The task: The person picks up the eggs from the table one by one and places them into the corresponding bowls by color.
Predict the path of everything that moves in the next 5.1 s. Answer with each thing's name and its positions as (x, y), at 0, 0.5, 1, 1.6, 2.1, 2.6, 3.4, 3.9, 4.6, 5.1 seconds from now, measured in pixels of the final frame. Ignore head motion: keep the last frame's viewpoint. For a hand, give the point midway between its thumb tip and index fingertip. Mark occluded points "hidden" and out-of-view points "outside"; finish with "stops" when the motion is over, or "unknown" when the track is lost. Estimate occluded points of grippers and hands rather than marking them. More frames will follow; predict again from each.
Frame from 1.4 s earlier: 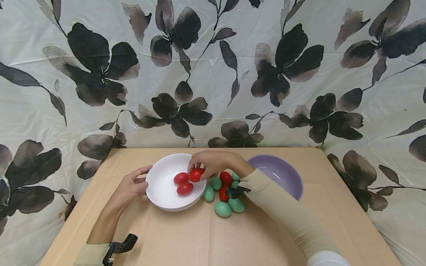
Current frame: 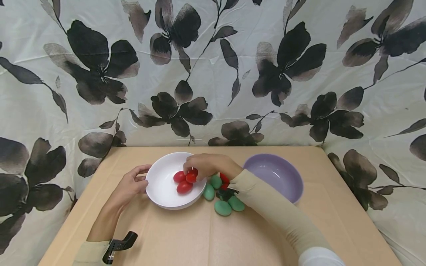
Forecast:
right hand: (191, 180) (190, 184) (192, 174) (202, 164) (208, 161) (210, 162) (209, 166) (208, 170) stops

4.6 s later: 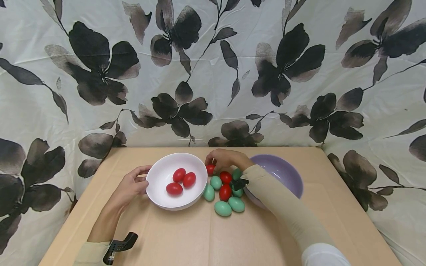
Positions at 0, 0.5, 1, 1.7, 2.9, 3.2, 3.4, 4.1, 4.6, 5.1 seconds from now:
red egg: (210, 170) (210, 169) (211, 169) (213, 165) (213, 160) (212, 160) (212, 160) (208, 164) (205, 168) (201, 172)
right hand: (208, 172) (208, 172) (209, 171) (211, 168) (211, 162) (211, 162) (210, 162) (207, 165) (203, 170) (199, 176)

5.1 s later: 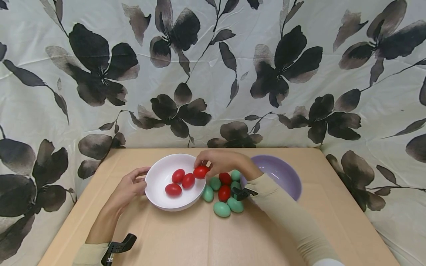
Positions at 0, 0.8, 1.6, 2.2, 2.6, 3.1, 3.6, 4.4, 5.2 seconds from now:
red egg: (201, 172) (196, 176) (190, 182) (189, 186) (189, 189) (187, 192) stops
right hand: (199, 176) (193, 178) (188, 185) (187, 189) (187, 193) (190, 182) (201, 176) (214, 177) (219, 179)

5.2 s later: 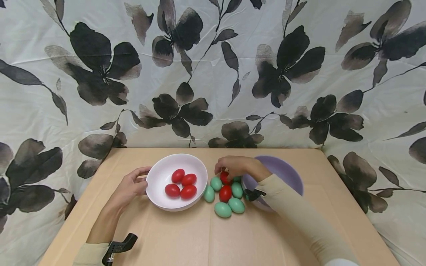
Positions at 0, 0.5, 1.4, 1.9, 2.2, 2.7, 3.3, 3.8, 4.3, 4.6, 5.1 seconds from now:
red egg: (226, 177) (225, 173) (224, 169) (222, 170) (221, 168) (217, 165) (213, 164) (206, 167) (200, 170) (196, 173) (194, 175)
right hand: (220, 179) (221, 173) (222, 170) (221, 171) (220, 170) (215, 167) (210, 167) (203, 170) (197, 173) (194, 175) (192, 178)

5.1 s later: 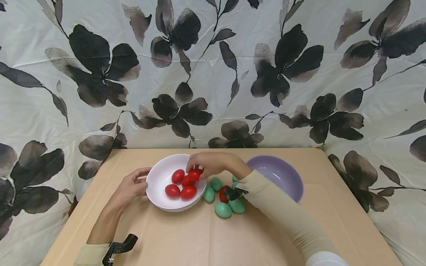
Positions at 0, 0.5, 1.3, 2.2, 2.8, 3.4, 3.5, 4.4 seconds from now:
right hand: (192, 178) (191, 180) (191, 184) (192, 177) (208, 178) (217, 186) (219, 187) (223, 194)

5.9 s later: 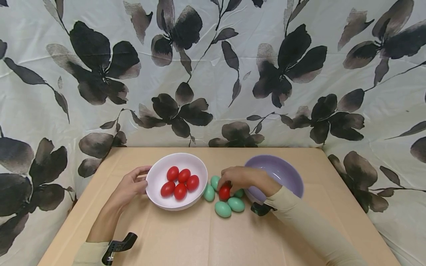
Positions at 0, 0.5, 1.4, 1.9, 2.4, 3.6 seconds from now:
red egg: (224, 192) (223, 187) (215, 178) (208, 173) (202, 172) (193, 180)
right hand: (223, 194) (222, 189) (214, 180) (206, 176) (200, 174) (192, 182)

